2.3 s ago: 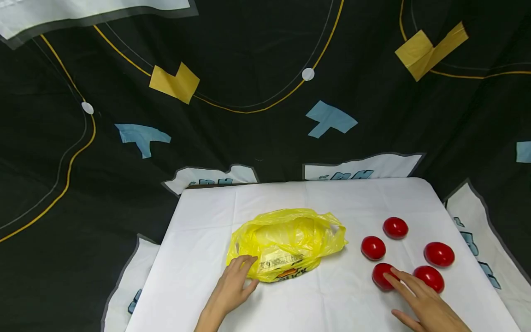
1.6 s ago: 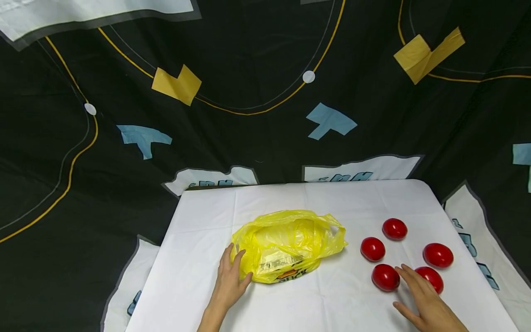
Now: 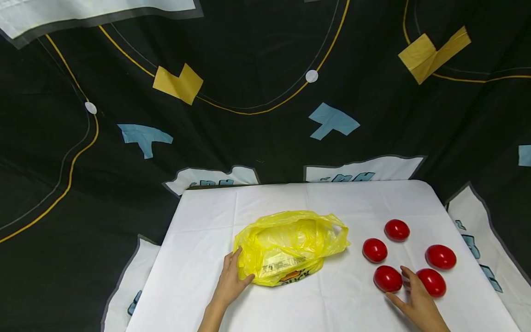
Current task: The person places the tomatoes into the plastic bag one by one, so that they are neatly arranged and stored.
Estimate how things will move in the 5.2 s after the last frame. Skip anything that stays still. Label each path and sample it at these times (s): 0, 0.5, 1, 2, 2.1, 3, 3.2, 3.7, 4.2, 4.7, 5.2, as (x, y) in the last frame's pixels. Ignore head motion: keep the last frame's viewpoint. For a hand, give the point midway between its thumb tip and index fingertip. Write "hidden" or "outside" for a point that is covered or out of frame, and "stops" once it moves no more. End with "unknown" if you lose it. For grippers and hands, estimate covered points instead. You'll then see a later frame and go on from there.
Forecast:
red tomato: (387, 279) (387, 279) (387, 279) (379, 280) (377, 279) (354, 270) (348, 269) (328, 265) (312, 261) (292, 258) (281, 259)
right hand: (383, 280) (378, 278) (377, 276) (368, 277) (367, 277) (344, 267) (337, 265) (317, 263) (302, 258) (283, 256) (273, 257)

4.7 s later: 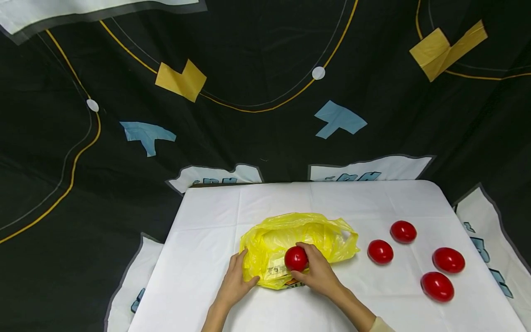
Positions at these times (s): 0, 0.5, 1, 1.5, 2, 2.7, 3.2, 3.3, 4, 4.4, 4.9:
red tomato: (296, 259) (285, 260) (284, 260) (282, 263) stops
right hand: (287, 257) (276, 257) (275, 257) (273, 259) (272, 261) (271, 262) (271, 261) (271, 261) (273, 259) (276, 258) (289, 255)

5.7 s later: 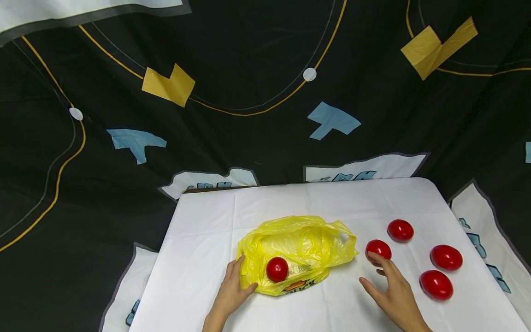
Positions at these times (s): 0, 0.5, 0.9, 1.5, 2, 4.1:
right hand: (355, 264) (408, 276) (427, 282) (429, 287) (430, 287) (425, 286)

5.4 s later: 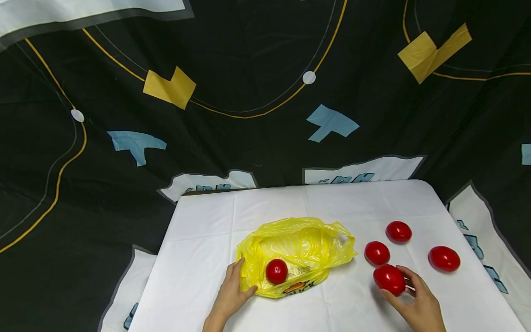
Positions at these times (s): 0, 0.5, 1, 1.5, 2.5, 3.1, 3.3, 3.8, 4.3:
red tomato: (389, 279) (367, 266) (345, 260) (330, 259) (313, 261) (307, 263) (306, 263) (304, 265) (303, 267)
right hand: (381, 276) (358, 261) (337, 258) (322, 257) (305, 259) (299, 260) (298, 261) (295, 262) (294, 264)

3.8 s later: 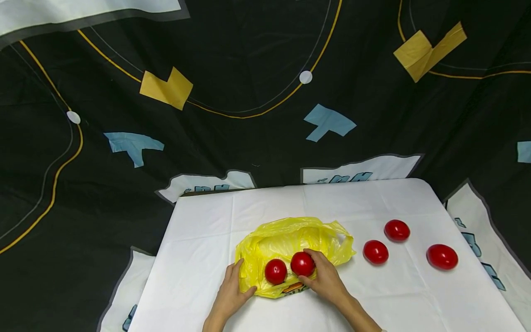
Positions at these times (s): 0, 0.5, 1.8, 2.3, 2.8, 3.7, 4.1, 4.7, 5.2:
right hand: (294, 262) (293, 264) (291, 268) (291, 268) (291, 267) (295, 263) (297, 263) (300, 262) (308, 259)

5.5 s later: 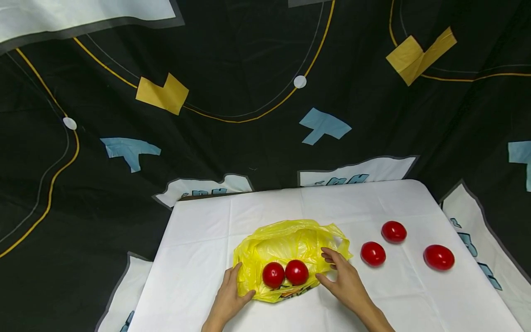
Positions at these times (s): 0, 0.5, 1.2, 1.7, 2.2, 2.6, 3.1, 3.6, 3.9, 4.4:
right hand: (312, 261) (324, 259) (349, 260) (363, 257) (369, 257) (371, 260) (370, 258) stops

